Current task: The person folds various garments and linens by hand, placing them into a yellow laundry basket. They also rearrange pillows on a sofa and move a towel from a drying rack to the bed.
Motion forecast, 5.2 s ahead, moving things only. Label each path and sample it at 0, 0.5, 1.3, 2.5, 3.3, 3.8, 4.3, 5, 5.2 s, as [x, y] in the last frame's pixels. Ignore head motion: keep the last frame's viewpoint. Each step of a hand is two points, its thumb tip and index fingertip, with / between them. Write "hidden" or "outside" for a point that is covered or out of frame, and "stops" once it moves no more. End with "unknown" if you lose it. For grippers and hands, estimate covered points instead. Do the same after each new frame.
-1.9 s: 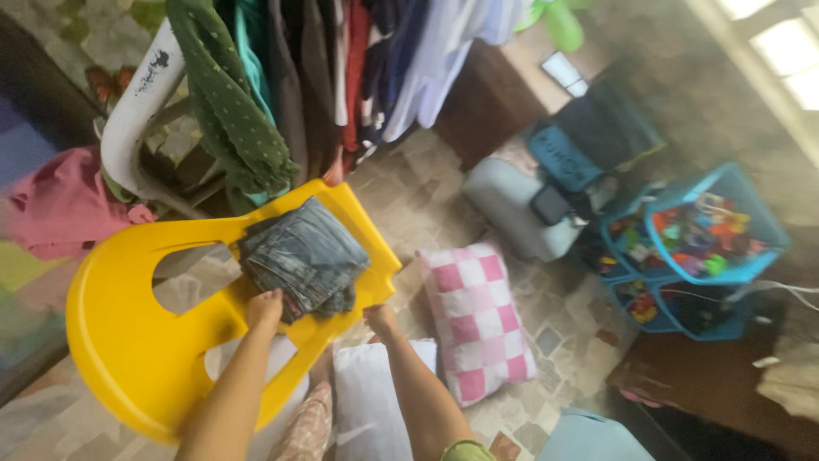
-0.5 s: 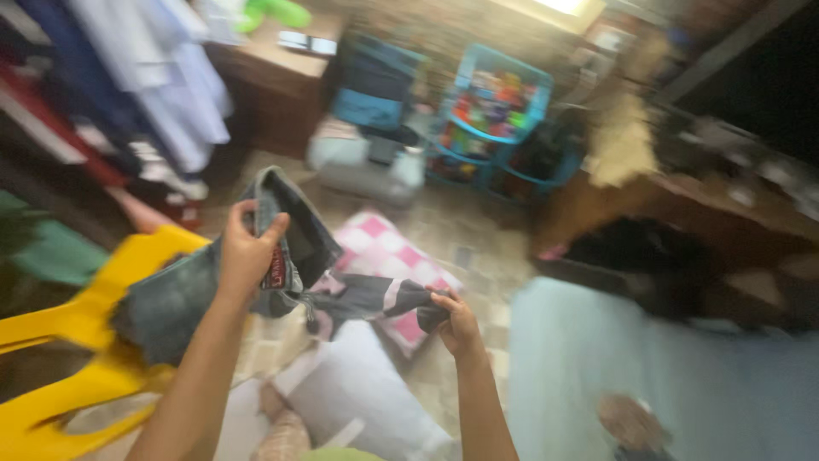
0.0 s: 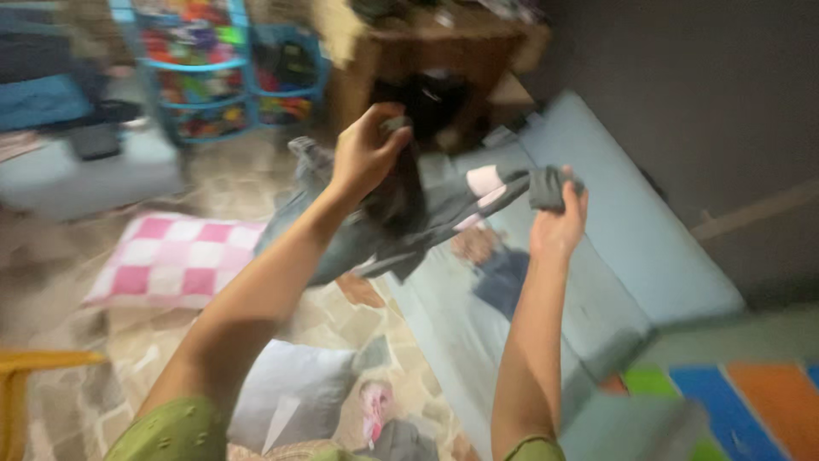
blue denim jeans: [335, 230] [414, 172] stops
gray garment with pink stripe: [476, 201] [458, 232] [458, 232] [458, 232] [458, 232] [458, 232] hidden hidden hidden
dark gray folded garment: hidden hidden [110, 408] [169, 231] [350, 156] [439, 128] [439, 128] hidden hidden
left hand: [404, 141]/[394, 120] [394, 257]/[392, 242] [143, 366]/[141, 374] [147, 214]/[110, 225] [342, 123]/[326, 113] [332, 155]/[329, 152] [346, 115]/[341, 114] [256, 87]/[250, 93] [232, 97]/[224, 105]
right hand: [556, 192]/[566, 184] [456, 243]/[457, 232] [192, 303]/[185, 307] [168, 232]/[163, 248] [365, 119]/[350, 131] [453, 124]/[454, 129] [380, 88]/[380, 90] [250, 76]/[249, 81] [228, 81]/[230, 84]

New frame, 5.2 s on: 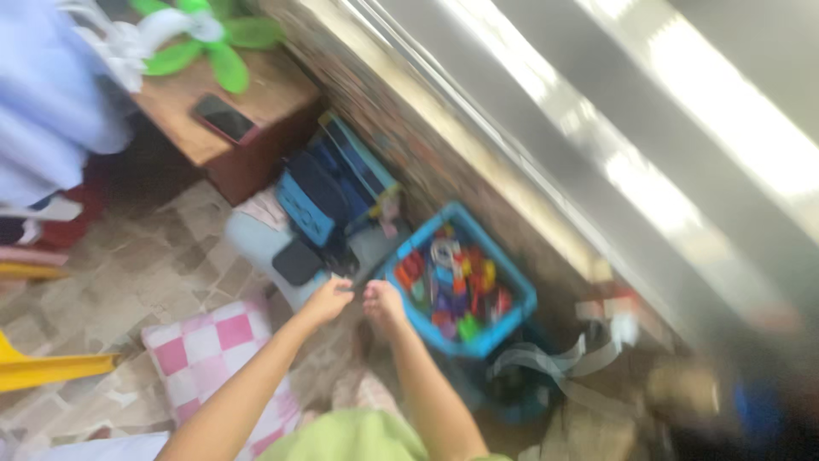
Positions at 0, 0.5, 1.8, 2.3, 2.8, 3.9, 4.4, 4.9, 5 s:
navy and cyan Kumon bag: [311, 202] [311, 202] [289, 182] [253, 225] [251, 256] outside outside outside outside
blue bag with yellow trim: [356, 166] [356, 166] [356, 166] [346, 164] [357, 169] [299, 395] outside outside outside
left hand: [354, 302]/[351, 290] [354, 265]/[348, 258] [317, 211]/[294, 221] [264, 234]/[252, 238] [245, 254]/[237, 261] outside outside outside outside
right hand: [372, 289]/[371, 292] [383, 234]/[381, 254] [306, 211]/[311, 209] [369, 182]/[387, 163] [380, 182]/[388, 184] [320, 398]/[319, 391] outside outside outside

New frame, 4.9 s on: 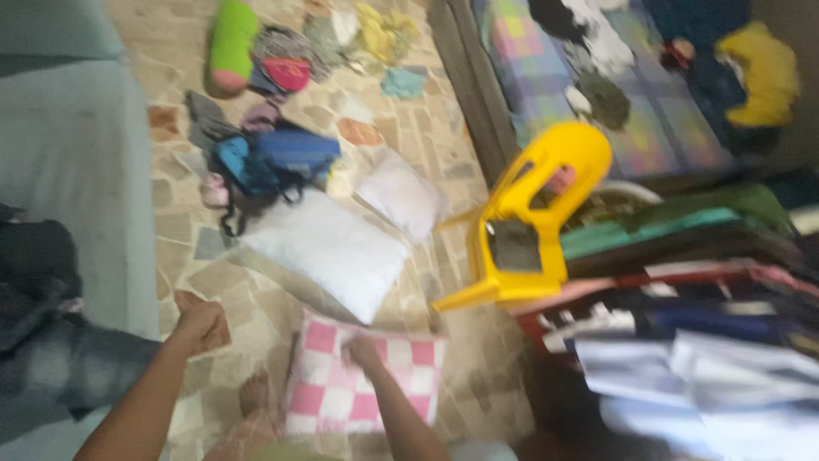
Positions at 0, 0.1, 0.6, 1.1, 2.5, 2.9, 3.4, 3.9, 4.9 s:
pink plush toy: hidden hidden outside outside outside outside [423, 101] stops
left hand: [219, 302]/[220, 313] [223, 310]/[223, 324] [413, 369]/[412, 367] outside/[524, 458] outside outside [495, 260]/[489, 225] [378, 296]/[379, 286] [310, 145]/[314, 139]
right hand: [336, 333]/[330, 338] [361, 395]/[356, 402] outside outside outside outside [515, 252]/[519, 242] [402, 292]/[395, 286] [348, 149]/[348, 141]

